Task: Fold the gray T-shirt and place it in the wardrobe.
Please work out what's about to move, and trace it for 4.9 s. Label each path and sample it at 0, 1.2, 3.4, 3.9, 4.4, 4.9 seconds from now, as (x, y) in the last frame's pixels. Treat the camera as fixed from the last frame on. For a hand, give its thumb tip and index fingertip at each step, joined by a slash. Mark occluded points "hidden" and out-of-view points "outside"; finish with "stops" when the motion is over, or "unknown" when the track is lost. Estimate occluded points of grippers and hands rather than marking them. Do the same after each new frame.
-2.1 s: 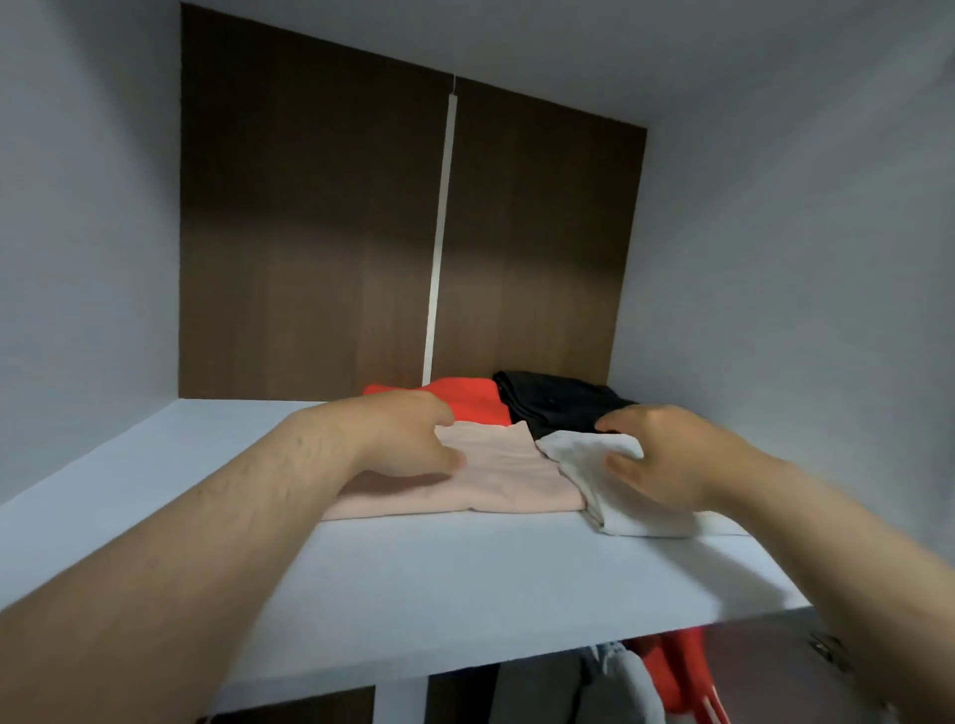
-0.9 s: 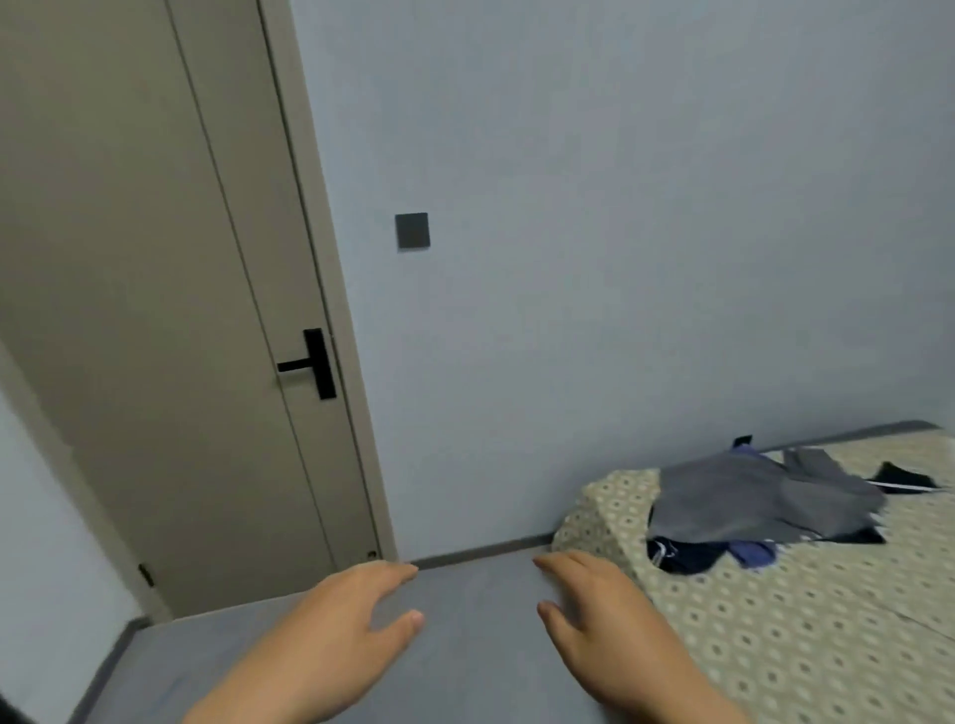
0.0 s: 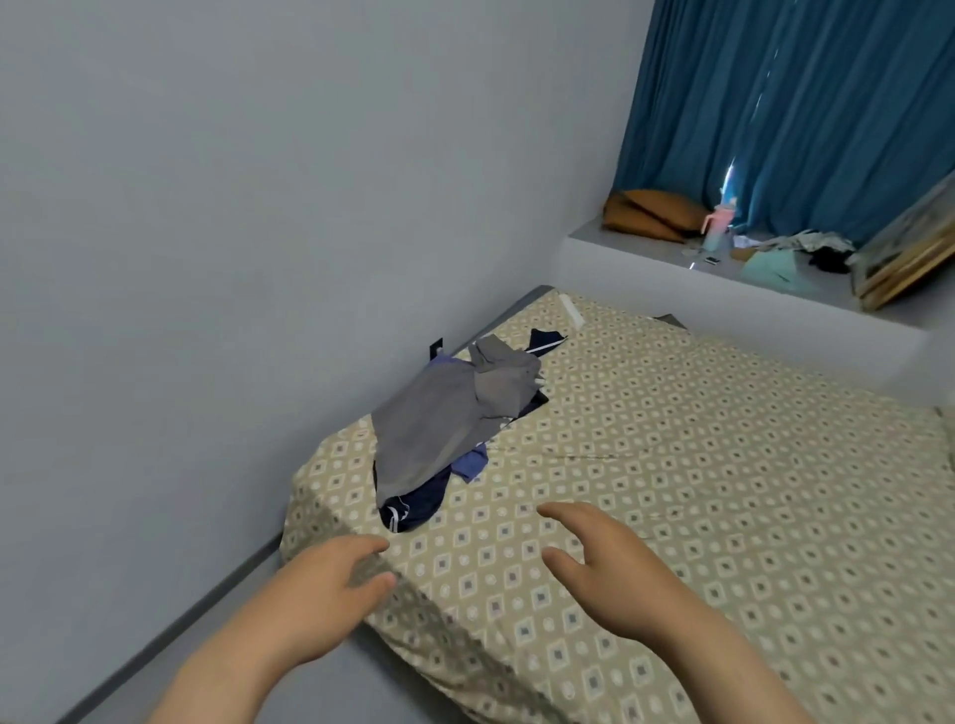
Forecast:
gray printed T-shirt: (445, 413) (452, 386) (612, 277) (586, 273) (624, 245) (623, 236)
left hand: (393, 570)/(390, 531) (445, 446)/(445, 448) (620, 235)/(656, 202) (551, 219)/(598, 200) (635, 207)/(636, 207) (590, 151)/(611, 171)
right hand: (543, 541)/(534, 496) (507, 425)/(509, 420) (666, 264)/(665, 239) (660, 268)/(650, 255) (653, 142)/(639, 149) (659, 211)/(654, 202)

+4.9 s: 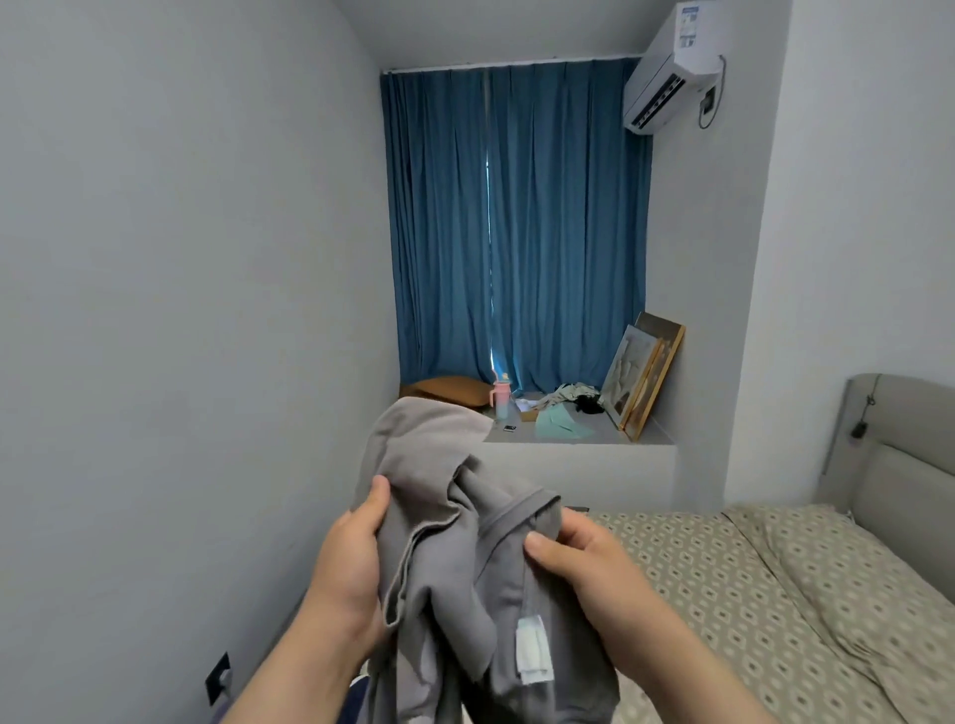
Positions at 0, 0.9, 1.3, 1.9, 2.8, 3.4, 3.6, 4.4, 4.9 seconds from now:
gray printed T-shirt: (470, 575) (530, 575) (523, 560) (498, 614) outside outside hidden hidden hidden
left hand: (387, 473)/(422, 480) (509, 536)/(515, 492) (490, 421)/(496, 439) (484, 414)/(481, 448) (269, 529)/(250, 575) outside outside outside outside
right hand: (512, 544)/(501, 535) (515, 463)/(518, 489) (564, 470)/(569, 502) (533, 701)/(521, 644) (695, 592)/(741, 631) outside outside outside unknown

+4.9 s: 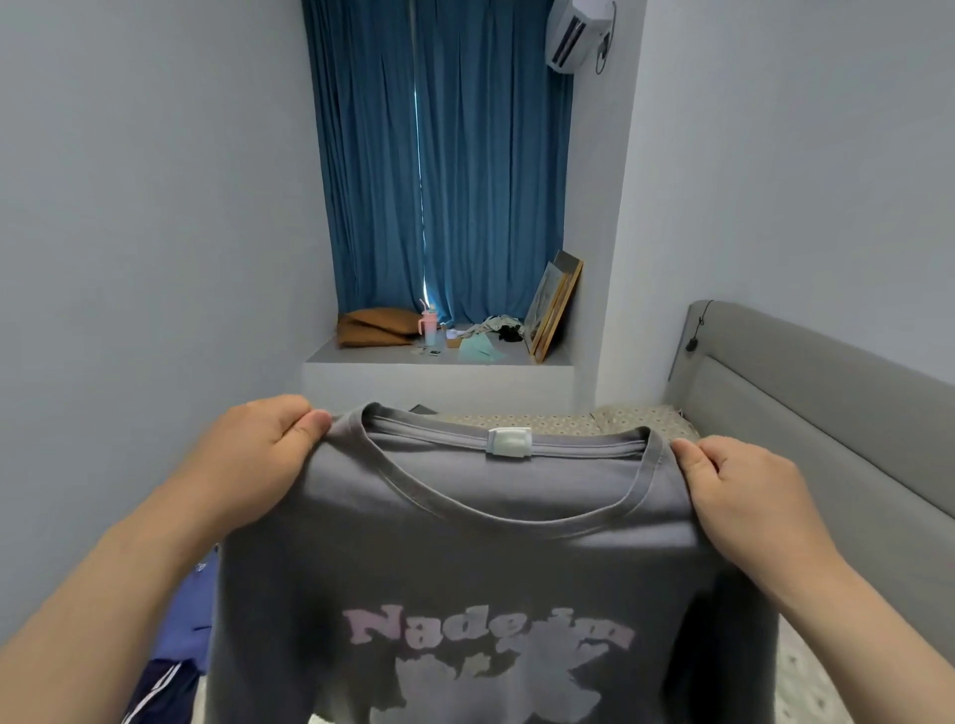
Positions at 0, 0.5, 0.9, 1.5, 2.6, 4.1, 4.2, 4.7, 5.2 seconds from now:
gray printed T-shirt: (492, 612) (520, 637) (504, 663) (503, 646) (499, 623) (477, 598) (478, 596) (477, 592) (484, 607)
left hand: (319, 410)/(299, 448) (403, 517)/(389, 537) (423, 585)/(416, 589) (440, 592)/(434, 601) (444, 571)/(435, 564) (418, 588)/(410, 586) (425, 589)/(413, 586) (407, 558)/(410, 555) (373, 628)/(371, 626)
right hand: (678, 439)/(697, 493) (639, 531)/(643, 569) (616, 603)/(611, 617) (561, 594)/(563, 613) (528, 565)/(536, 557) (441, 612)/(450, 599) stops

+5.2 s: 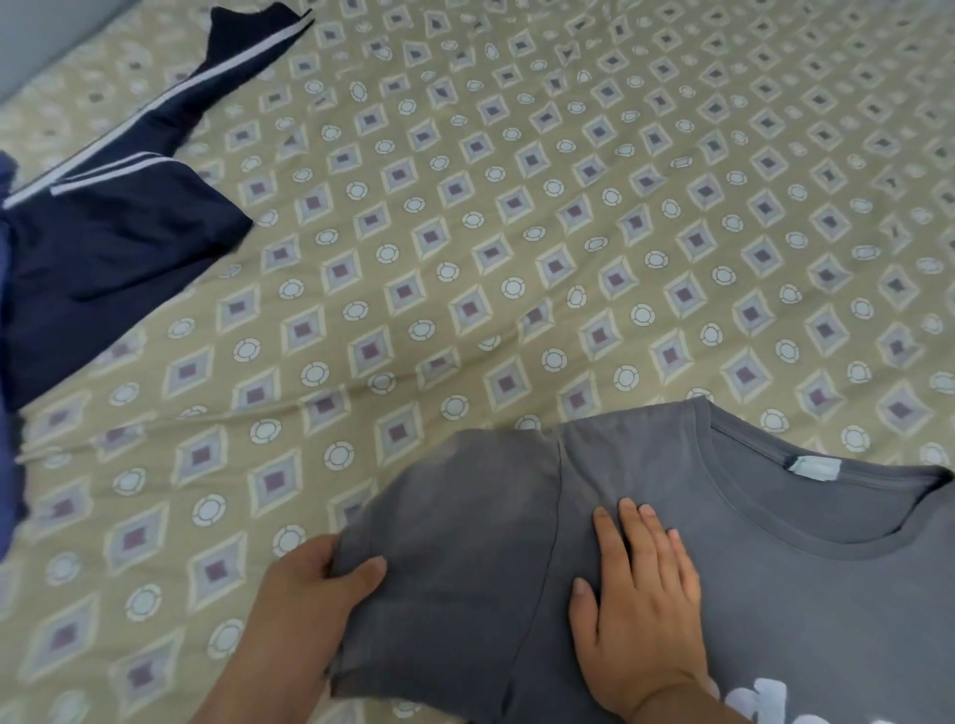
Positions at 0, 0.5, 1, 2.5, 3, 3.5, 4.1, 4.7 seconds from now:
gray printed T-shirt: (724, 612) (717, 645) (686, 642) outside outside outside outside outside
left hand: (379, 568)/(373, 566) (358, 507)/(376, 522) (338, 458)/(328, 407) (503, 705)/(451, 609) outside outside outside outside
right hand: (582, 581)/(602, 521) (688, 452)/(674, 450) (679, 377)/(679, 394) outside outside outside outside outside

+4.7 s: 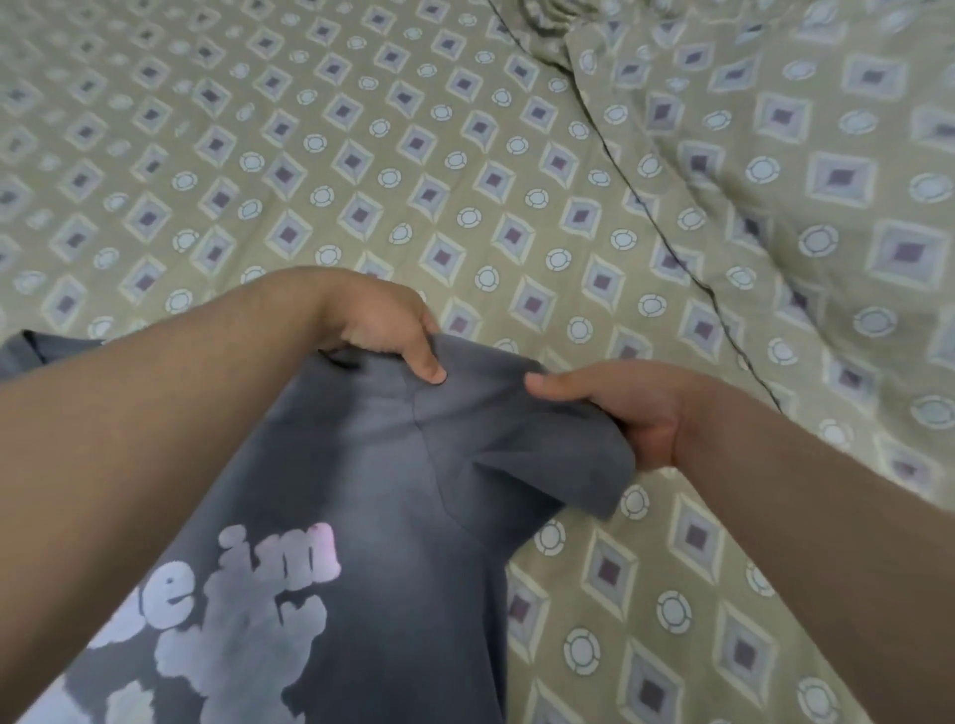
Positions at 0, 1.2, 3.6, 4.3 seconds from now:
gray printed T-shirt: (276, 567) (287, 562) (120, 649) (157, 653)
left hand: (434, 381)/(432, 385) (478, 319)/(467, 314) unknown
right hand: (520, 397)/(502, 423) (589, 518)/(606, 556) (270, 538)/(253, 415) (369, 479)/(424, 398)

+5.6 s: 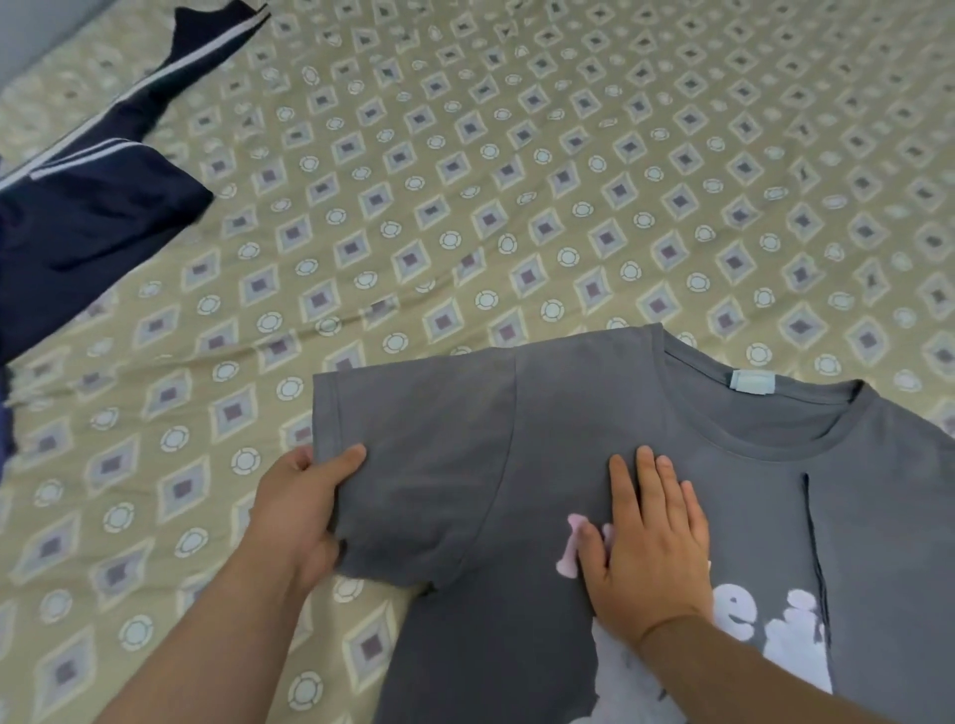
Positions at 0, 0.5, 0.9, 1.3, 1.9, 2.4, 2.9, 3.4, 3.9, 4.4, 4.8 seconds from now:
gray printed T-shirt: (694, 575) (722, 637) (692, 631) (696, 650) (668, 661) (653, 642) (679, 673) (679, 673) (679, 673) outside outside
left hand: (370, 445)/(359, 446) (559, 558)/(550, 574) (501, 514)/(541, 527) (518, 577)/(528, 595) (445, 555)/(441, 554) (436, 554)/(431, 578) (510, 589)/(479, 511) (508, 583)/(477, 500) (447, 723)/(400, 618) outside outside
right hand: (588, 514)/(623, 473) (728, 453)/(691, 473) (667, 474)/(663, 453) (616, 398)/(624, 414) (513, 326)/(531, 366) (514, 311)/(524, 341) (534, 450)/(553, 382) (603, 563)/(627, 492) outside outside outside

